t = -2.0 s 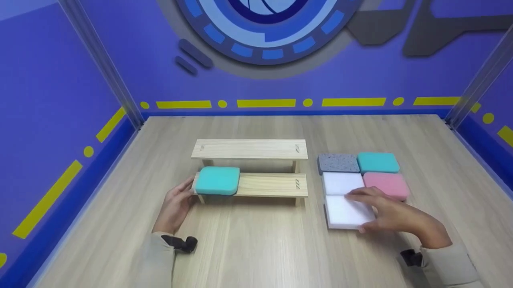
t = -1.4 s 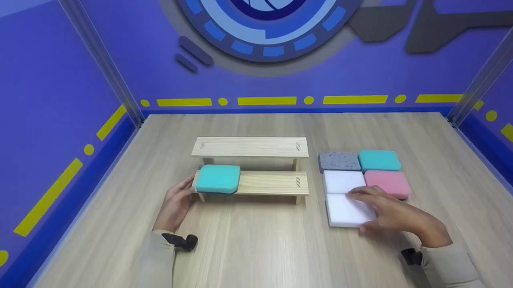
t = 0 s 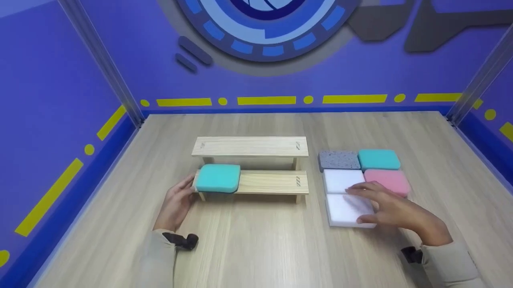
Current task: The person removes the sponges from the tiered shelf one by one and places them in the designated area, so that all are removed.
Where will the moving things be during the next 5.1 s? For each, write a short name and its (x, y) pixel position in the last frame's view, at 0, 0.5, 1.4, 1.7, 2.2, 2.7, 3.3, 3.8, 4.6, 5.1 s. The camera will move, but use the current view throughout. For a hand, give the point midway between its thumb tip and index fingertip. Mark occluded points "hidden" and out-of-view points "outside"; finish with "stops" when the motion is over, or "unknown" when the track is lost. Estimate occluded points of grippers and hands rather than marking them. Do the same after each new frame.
right hand: (354, 210) (350, 196) (319, 183) (306, 183) (287, 181) (273, 180) (254, 178) (240, 179) (231, 180) (231, 183)

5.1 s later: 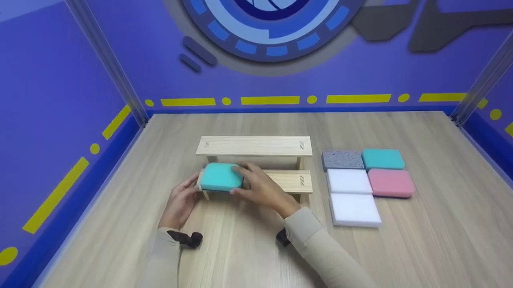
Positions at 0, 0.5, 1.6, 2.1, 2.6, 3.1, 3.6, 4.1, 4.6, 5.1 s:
teal sponge: (222, 176) (224, 178) (231, 180) (243, 181) (263, 180) (288, 180) (315, 181) (339, 182) (362, 183) (376, 186)
right hand: (235, 181) (237, 183) (244, 184) (256, 184) (276, 183) (301, 183) (329, 183) (353, 184) (374, 185) (389, 188)

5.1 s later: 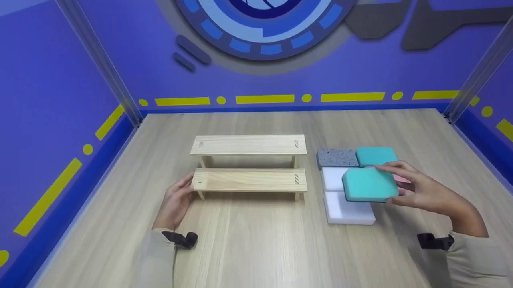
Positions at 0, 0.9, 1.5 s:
teal sponge: (370, 184) (395, 196) (401, 203)
right hand: (383, 186) (406, 198) (411, 203)

